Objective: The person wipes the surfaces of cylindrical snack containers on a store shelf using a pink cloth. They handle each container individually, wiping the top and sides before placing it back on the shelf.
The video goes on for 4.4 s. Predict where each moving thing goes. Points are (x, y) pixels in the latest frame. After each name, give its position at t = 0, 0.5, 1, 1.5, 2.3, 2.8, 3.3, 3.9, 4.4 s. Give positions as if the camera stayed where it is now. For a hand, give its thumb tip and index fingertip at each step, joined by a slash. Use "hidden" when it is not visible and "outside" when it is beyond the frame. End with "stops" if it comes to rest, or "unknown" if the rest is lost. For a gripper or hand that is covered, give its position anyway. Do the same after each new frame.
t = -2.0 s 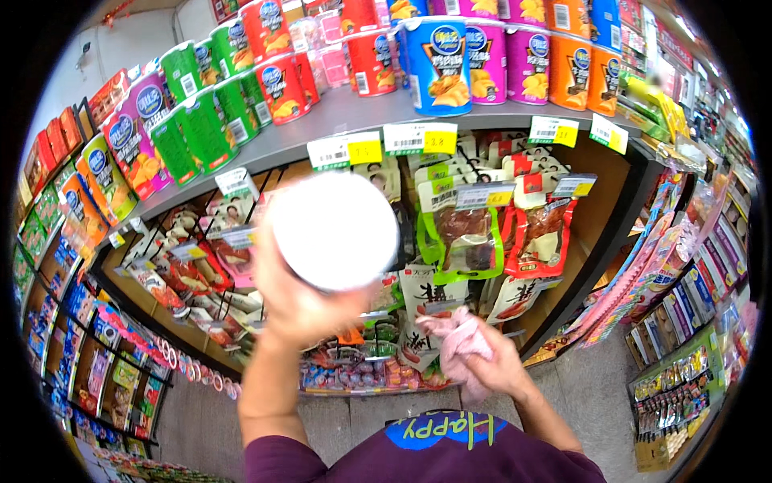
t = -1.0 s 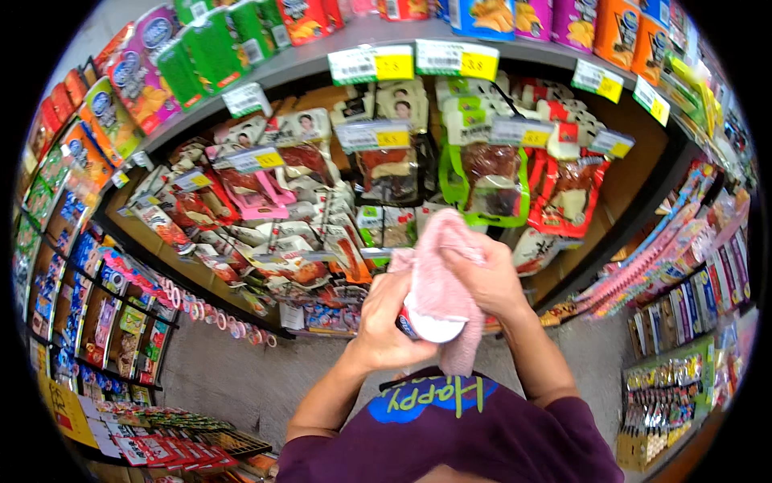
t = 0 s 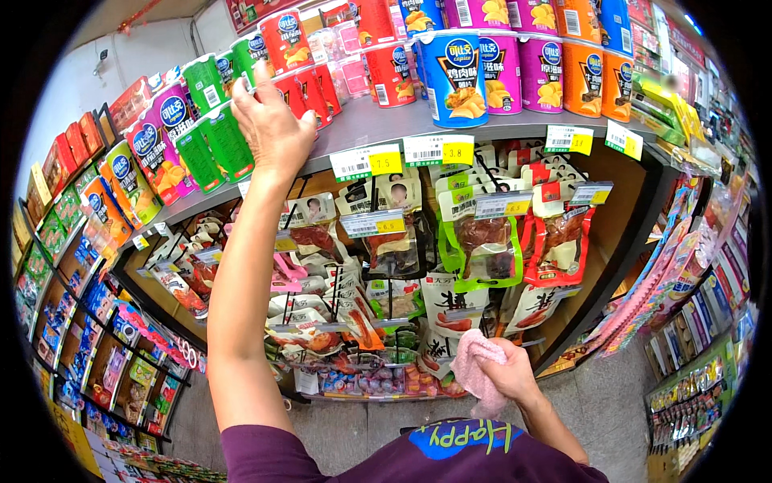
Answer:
pink cloth: (479, 368) (473, 371) (484, 367) (496, 366) (524, 357) (516, 360) (501, 349) (436, 348) (455, 351)
stack of two red chip cans: (373, 22) (373, 22) (373, 22) (373, 22) outside outside (295, 169) (413, 375) (402, 363)
left hand: (303, 108)/(256, 61) (315, 114)/(300, 96) (449, 60)/(401, 53) (376, 2)/(361, 25) outside outside (257, 293)/(337, 137) (434, 388)/(418, 346) (410, 388)/(403, 351)
right hand: (476, 358)/(476, 348) (470, 363)/(470, 351) (482, 360)/(485, 347) (494, 359)/(498, 346) (528, 351)/(530, 340) (520, 354)/(522, 342) (505, 342)/(506, 326) (436, 347)/(427, 313) (447, 309)/(432, 310)

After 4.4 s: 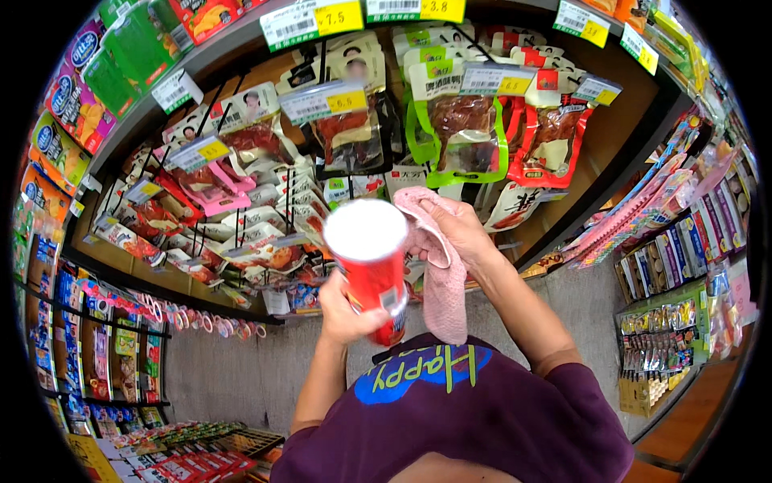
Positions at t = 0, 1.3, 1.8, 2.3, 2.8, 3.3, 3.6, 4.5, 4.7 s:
pink cloth: (437, 260) (478, 288) (487, 277) (486, 279) (497, 283) (486, 275) (474, 254) (414, 271) (414, 285)
red chip can: outside outside outside outside outside hidden (314, 175) (392, 275) (366, 256)
right hand: (424, 207)/(406, 210) (488, 275)/(483, 271) (499, 263)/(493, 258) (493, 264)/(488, 260) (506, 270)/(500, 267) (499, 263)/(489, 260) (496, 246)/(477, 231) (398, 220)/(379, 229) (405, 229)/(385, 213)

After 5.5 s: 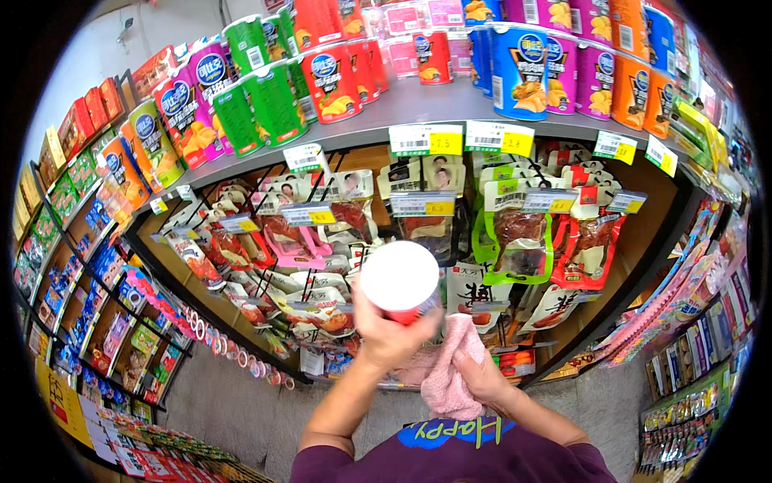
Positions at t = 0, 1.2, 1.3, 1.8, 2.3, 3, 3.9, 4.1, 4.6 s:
pink cloth: (449, 368) (500, 362) (504, 360) (509, 354) (505, 354) (538, 362) (529, 339) stops
red chip can: (401, 285) (392, 73) (398, 72) (398, 73) (395, 75) (391, 70) (365, 18) (361, 24) (353, 20)
left hand: (436, 308)/(386, 265) (394, 62)/(387, 25) (396, 64)/(390, 29) (420, 71)/(410, 34) (419, 65)/(410, 15) (408, 55)/(372, 35) outside (371, 2)/outside outside
right hand: (451, 353)/(445, 327) (510, 350)/(502, 349) (513, 351)/(507, 344) (519, 343)/(513, 338) (515, 344)/(510, 339) (547, 349)/(539, 344) (542, 327)/(539, 320) stops

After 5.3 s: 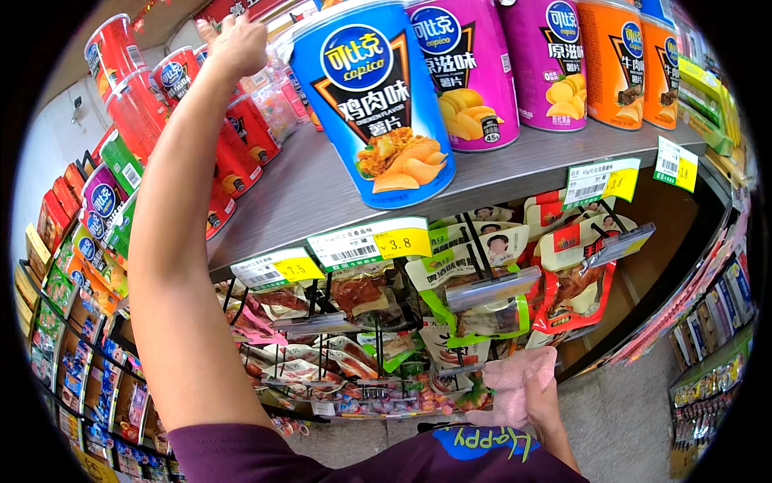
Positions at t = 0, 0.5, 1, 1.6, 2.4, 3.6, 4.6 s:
pink cloth: (516, 384) (515, 391) (519, 399) (475, 464) (440, 439) (372, 129) (368, 127)
red chip can: hidden (319, 100) (187, 128) (454, 431) (429, 443) (186, 328) (196, 331)
left hand: (250, 50)/(257, 31) (333, 59)/(317, 57) (187, 48)/(140, 17) (477, 459)/(415, 402) (430, 463)/(413, 429) (209, 357)/(168, 294) (223, 357)/(172, 296)
right hand: (527, 371)/(524, 359) (526, 377)/(525, 362) (532, 386)/(526, 371) (480, 419)/(455, 406) (458, 439)/(431, 412) (323, 128)/(334, 124) (361, 132)/(372, 125)

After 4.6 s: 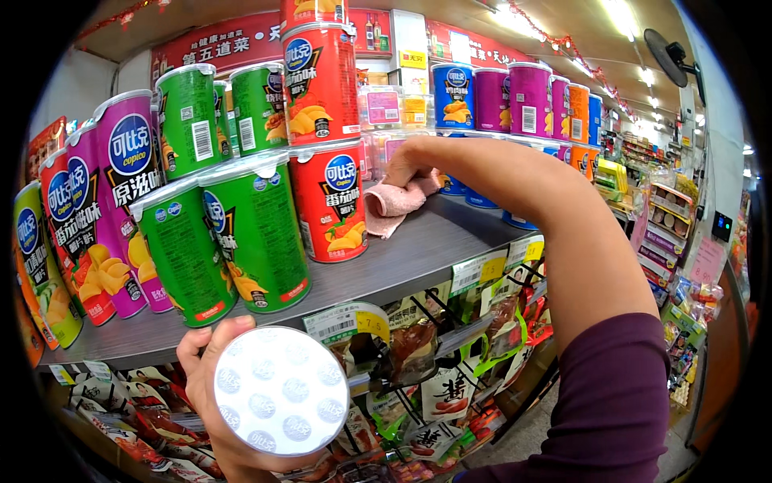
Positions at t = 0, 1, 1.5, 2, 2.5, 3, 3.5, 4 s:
pink cloth: (398, 202) (403, 238) (448, 281) (556, 414) (530, 409) (491, 420) (543, 424) (544, 421)
red chip can: (281, 392) (251, 355) (243, 347) (249, 347) (472, 442) (484, 444) (466, 269) (411, 180)
left hand: (310, 427)/(247, 336) (292, 411)/(233, 327) (285, 395)/(234, 319) (292, 392)/(243, 324) (490, 458)/(452, 430) (503, 450)/(467, 431) (546, 298)/(467, 222) (436, 184)/(424, 133)
right hand: (391, 204)/(400, 200) (421, 232)/(418, 233) (421, 232)/(451, 222) (535, 408)/(534, 382) (534, 406)/(516, 388) (505, 425)/(483, 416) (542, 416)/(520, 412) (548, 415)/(529, 409)

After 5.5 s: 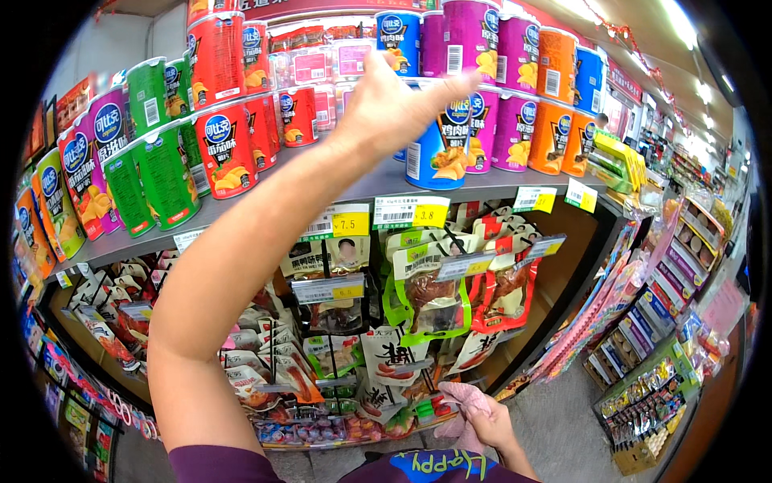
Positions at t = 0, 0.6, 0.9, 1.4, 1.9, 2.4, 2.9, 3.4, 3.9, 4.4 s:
pink cloth: (464, 413) (503, 406) (478, 392) (471, 395) (497, 395) (485, 403) (459, 399) (455, 392) (466, 373) (472, 371)
blue chip can: (439, 138) (441, 206) (465, 414) (439, 411) (313, 173) (279, 141) (279, 135) (293, 159) (303, 129) (300, 120)
left hand: (462, 81)/(395, 63) (473, 272)/(449, 171) (465, 434)/(466, 393) (463, 427)/(442, 392) (372, 171)/(309, 118) (306, 137)/(256, 106) (288, 150)/(239, 92) (362, 77)/(339, 38) (291, 139)/(303, 99) (303, 142)/(295, 133)
right hand: (468, 405)/(455, 389) (510, 393)/(495, 373) (482, 413)/(470, 380) (466, 417)/(475, 391) (500, 396)/(495, 375) (478, 412)/(477, 389) (452, 413)/(453, 392) (451, 406)/(454, 386) (462, 387)/(462, 368) (470, 384)/(471, 366)

